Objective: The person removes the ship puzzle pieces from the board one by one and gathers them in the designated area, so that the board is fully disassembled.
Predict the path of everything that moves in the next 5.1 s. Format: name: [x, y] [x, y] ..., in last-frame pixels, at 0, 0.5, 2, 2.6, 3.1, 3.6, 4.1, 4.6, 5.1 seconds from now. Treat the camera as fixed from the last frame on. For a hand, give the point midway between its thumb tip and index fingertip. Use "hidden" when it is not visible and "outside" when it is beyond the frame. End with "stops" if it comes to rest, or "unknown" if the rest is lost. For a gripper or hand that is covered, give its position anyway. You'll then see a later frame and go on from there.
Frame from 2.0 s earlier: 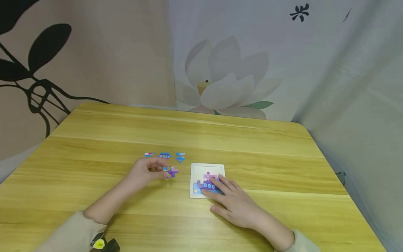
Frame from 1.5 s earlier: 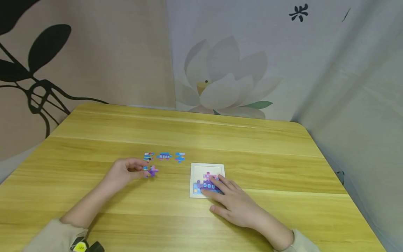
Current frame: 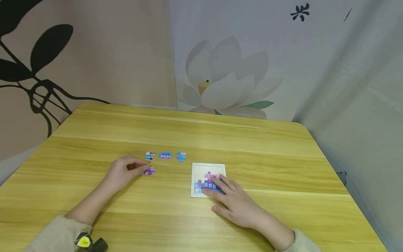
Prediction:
pink and purple puzzle piece: [209, 178] [209, 178] [209, 178] [209, 178] [209, 178] [210, 177] [210, 176] [204, 175] [189, 173]
left hand: [143, 167] [154, 167] [204, 173] [206, 176] [207, 177] [207, 175] [207, 170] [201, 169] [187, 167]

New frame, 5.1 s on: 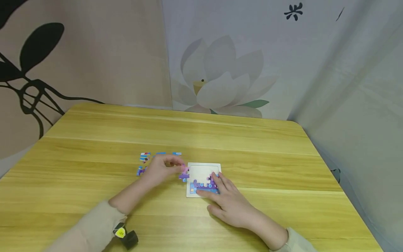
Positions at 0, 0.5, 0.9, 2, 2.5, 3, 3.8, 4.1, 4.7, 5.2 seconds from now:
pink and purple puzzle piece: [184, 173] [170, 172] [163, 171] [159, 171] [158, 171] [159, 171] [158, 171] [159, 171] hidden hidden
left hand: [182, 167] [169, 165] [162, 164] [157, 166] [157, 166] [157, 167] [157, 167] [158, 167] [169, 166] [182, 168]

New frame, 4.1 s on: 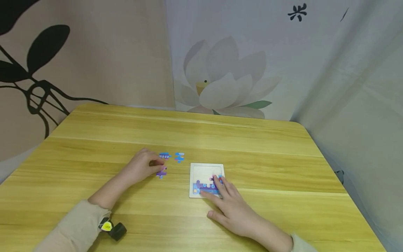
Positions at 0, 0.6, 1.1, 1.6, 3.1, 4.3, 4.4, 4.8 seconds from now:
red, blue and purple puzzle piece: [217, 178] [217, 178] [217, 178] [217, 178] [217, 178] [215, 171] [215, 171] [209, 172]
left hand: [161, 167] [172, 166] [185, 168] [203, 171] [213, 179] [209, 169] [209, 168] [205, 169]

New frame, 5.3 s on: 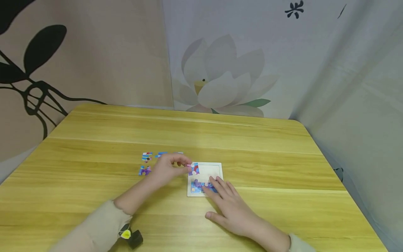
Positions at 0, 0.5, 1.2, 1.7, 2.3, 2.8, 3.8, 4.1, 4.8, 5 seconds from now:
red, blue and purple puzzle piece: [194, 169] [180, 167] [177, 170] [178, 170] [178, 170] hidden hidden hidden hidden hidden
left hand: [189, 167] [175, 165] [172, 168] [174, 170] [176, 167] [188, 178] [194, 185] [193, 186] [193, 182] [191, 180]

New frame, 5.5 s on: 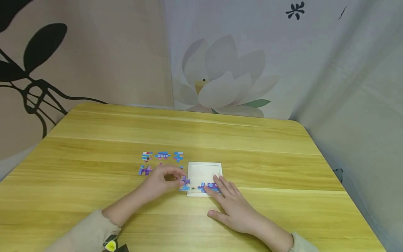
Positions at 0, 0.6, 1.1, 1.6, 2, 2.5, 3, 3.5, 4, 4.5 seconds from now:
blue and purple corner puzzle piece: [184, 184] [169, 184] [156, 183] [141, 182] stops
left hand: [182, 179] [166, 180] [152, 179] [139, 178] [138, 179] [139, 181] [139, 182] [139, 181] [144, 173] [149, 175]

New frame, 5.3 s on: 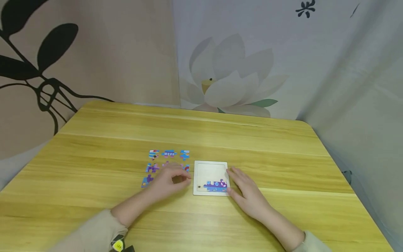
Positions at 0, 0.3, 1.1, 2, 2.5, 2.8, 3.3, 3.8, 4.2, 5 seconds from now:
blue puzzle piece with purple hull: [211, 187] [211, 187] [211, 187] [213, 187] [213, 187] [214, 186] [212, 186] [205, 184] [197, 183] [178, 182]
left hand: [187, 181] [198, 183] [207, 186] [207, 187] [207, 187] [207, 186] [204, 182] [198, 181] [190, 180] [170, 179]

